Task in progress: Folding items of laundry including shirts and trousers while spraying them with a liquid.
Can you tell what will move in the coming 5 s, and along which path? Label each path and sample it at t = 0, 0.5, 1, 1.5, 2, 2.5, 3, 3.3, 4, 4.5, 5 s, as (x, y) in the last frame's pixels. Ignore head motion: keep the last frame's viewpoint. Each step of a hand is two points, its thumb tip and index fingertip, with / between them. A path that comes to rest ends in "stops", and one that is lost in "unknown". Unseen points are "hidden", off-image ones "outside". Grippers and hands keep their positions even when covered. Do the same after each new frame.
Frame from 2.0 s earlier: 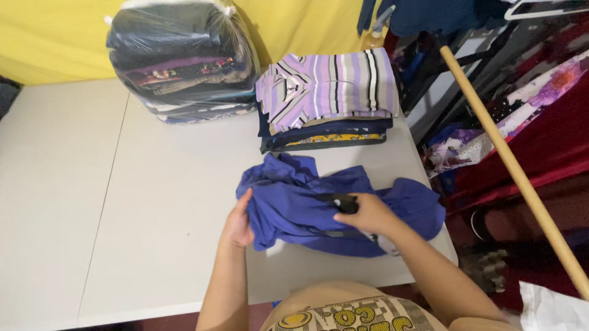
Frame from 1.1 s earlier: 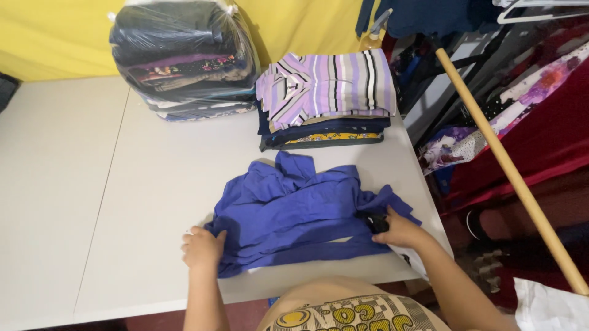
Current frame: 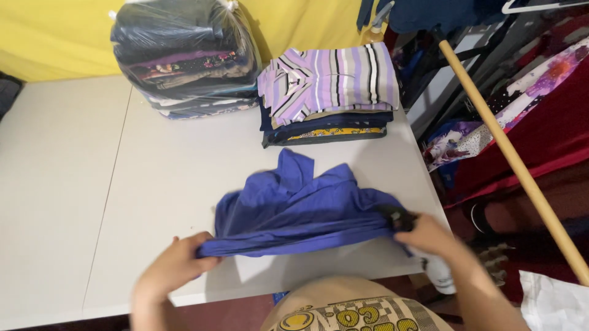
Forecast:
blue long-sleeved shirt: (304, 213) (310, 199) (316, 197) (318, 200) (319, 205) (317, 206) (315, 210) (321, 208) (313, 211) stops
white spray bottle with black trigger: (426, 255) (434, 184) (348, 228) (390, 218) (435, 185) (395, 133) stops
left hand: (222, 258)/(219, 260) (207, 176)/(190, 168) (274, 207)/(270, 209) (233, 191)/(242, 192) (254, 210)/(246, 210) (233, 232)/(224, 234) (231, 197)/(221, 198) (251, 184)/(229, 174) (201, 211)/(194, 207) (242, 213)/(230, 197) (219, 199)/(222, 200)
right hand: (402, 239)/(409, 237) (411, 167)/(427, 155) (331, 237)/(338, 219) (379, 229)/(388, 215) (414, 167)/(433, 162) (392, 107)/(408, 114) (408, 147)/(426, 135) (381, 198)/(391, 187) (423, 183)/(424, 173) (400, 189)/(400, 184) (381, 181)/(384, 162)

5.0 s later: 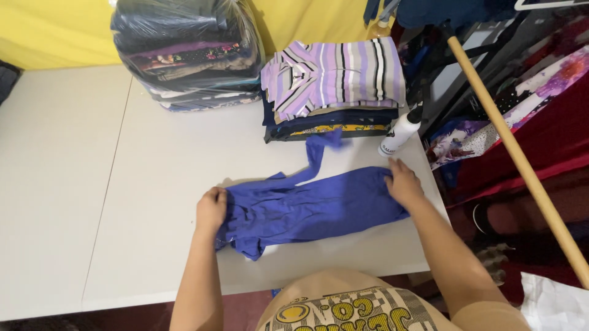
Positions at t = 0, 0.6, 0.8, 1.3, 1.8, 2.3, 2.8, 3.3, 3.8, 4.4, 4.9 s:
blue long-sleeved shirt: (315, 208) (317, 196) (317, 196) (308, 127) (323, 193) (321, 188) (326, 193) (343, 193) (343, 197) (338, 178) (337, 179)
left hand: (223, 193)/(225, 194) (191, 201)/(183, 189) (180, 199)/(176, 203) (80, 93)/(66, 88) (209, 227)/(209, 227) (218, 215)/(211, 216) (186, 203)/(190, 205) (216, 224)/(222, 202) (291, 217)/(294, 210) (221, 184)/(219, 184) (197, 169)/(199, 166)
right hand: (386, 178)/(389, 160) (457, 164)/(454, 152) (480, 156)/(479, 147) (579, 86)/(573, 80) (451, 202)/(451, 188) (433, 195)/(439, 182) (476, 192)/(478, 181) (514, 185)/(511, 179) (463, 193)/(457, 188) (483, 190)/(483, 181) (480, 161)/(473, 154)

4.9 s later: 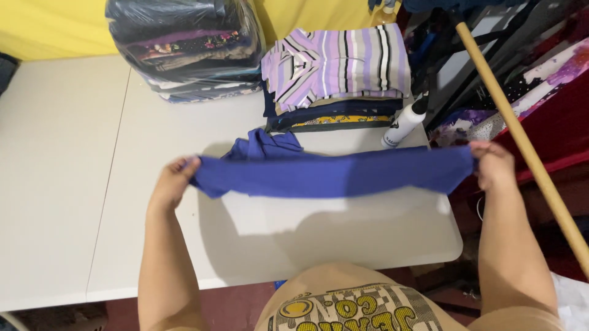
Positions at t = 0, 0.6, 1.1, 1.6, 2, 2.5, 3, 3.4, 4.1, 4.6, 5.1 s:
blue long-sleeved shirt: (336, 171) (328, 185) (327, 187) (325, 194) (325, 199) (324, 201) (329, 205) (329, 204) (324, 201) (326, 198) (336, 196)
left hand: (195, 162)/(197, 160) (213, 216)/(209, 216) (198, 220)/(202, 219) (203, 231)/(197, 227) (219, 219)/(215, 206) (260, 188)/(251, 186) (259, 199)/(252, 193) (255, 182)/(255, 181) (271, 217)/(270, 215) (259, 197)/(252, 194) (264, 221)/(270, 210)
right hand: (481, 152)/(474, 145) (445, 186)/(445, 179) (454, 193)/(451, 186) (453, 211)/(451, 206) (427, 204)/(429, 191) (321, 191)/(315, 182) (310, 187)/(303, 182) (299, 179)/(292, 175) (297, 126)/(293, 127) (389, 104)/(389, 97) (448, 163)/(450, 156)

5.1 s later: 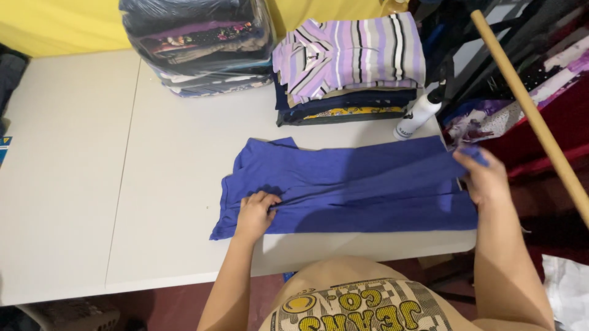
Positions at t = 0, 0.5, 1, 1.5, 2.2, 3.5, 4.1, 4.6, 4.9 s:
blue long-sleeved shirt: (345, 188) (342, 187) (338, 189) (341, 196) (336, 199) (334, 190) (333, 191) (336, 198) (334, 198)
left hand: (271, 213)/(277, 202) (263, 218)/(269, 207) (249, 202)/(247, 202) (256, 156)/(234, 150) (249, 153)/(253, 156) (235, 151)/(232, 146) (227, 155)/(226, 148) (248, 191)/(232, 180) (239, 199)/(232, 198)
right hand: (460, 156)/(463, 148) (477, 177)/(478, 174) (453, 184)/(452, 173) (406, 166)/(407, 150) (423, 172)/(425, 168) (429, 154)/(434, 148) (448, 171)/(448, 163) (448, 191)/(447, 184) (451, 194)/(449, 189)

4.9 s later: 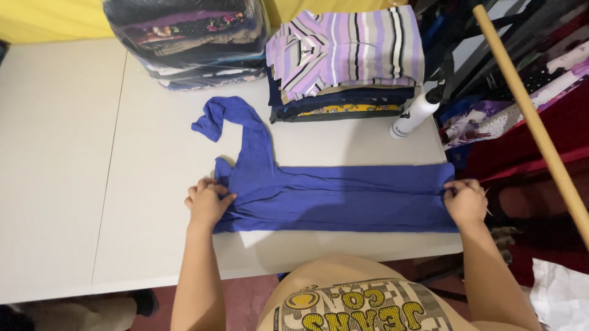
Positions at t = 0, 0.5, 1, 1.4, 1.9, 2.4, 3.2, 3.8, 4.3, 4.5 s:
left hand: (236, 197)/(229, 196) (241, 158)/(236, 150) (222, 147)/(219, 133) (223, 141)/(220, 138) (333, 210)/(344, 186) (256, 187)/(239, 164) (254, 199)/(255, 196) (265, 185)/(265, 184) stops
right hand: (450, 194)/(448, 189) (422, 181)/(420, 175) (406, 187)/(402, 183) (395, 186)/(390, 182) (344, 166)/(330, 187) (407, 165)/(413, 169) (451, 194)/(448, 195) (369, 207)/(371, 194) (413, 200)/(412, 189) (437, 196)/(431, 189)

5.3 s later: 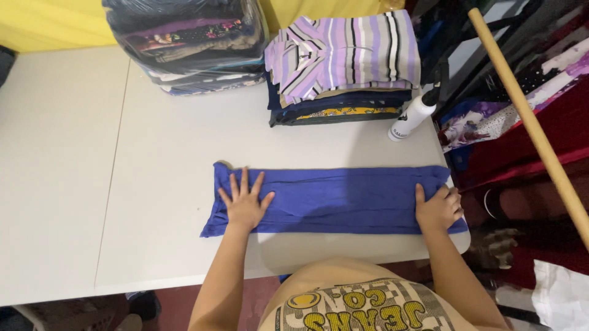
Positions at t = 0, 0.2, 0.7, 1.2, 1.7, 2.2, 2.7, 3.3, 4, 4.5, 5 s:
blue long-sleeved shirt: (333, 200) (329, 199) (366, 189) (343, 193) (316, 195) (316, 198) (315, 199) (314, 194) (303, 194) (277, 166) (301, 171)
left hand: (272, 193)/(263, 175) (268, 189)/(255, 169) (271, 187)/(256, 165) (314, 179)/(326, 177) (298, 196)/(296, 182) (257, 199)/(252, 179) (309, 196)/(297, 177) (264, 186)/(254, 169) (293, 183)/(315, 195) (278, 195)/(296, 198) (267, 187)/(281, 184)
right hand: (419, 186)/(446, 186) (415, 185)/(433, 186) (483, 155)/(488, 160) (360, 181)/(378, 166) (335, 203)/(331, 194) (356, 186)/(367, 167) (333, 197)/(337, 174) (357, 181)/(375, 166) (335, 235)/(325, 230) (336, 193)/(337, 176) (359, 170)/(366, 159)

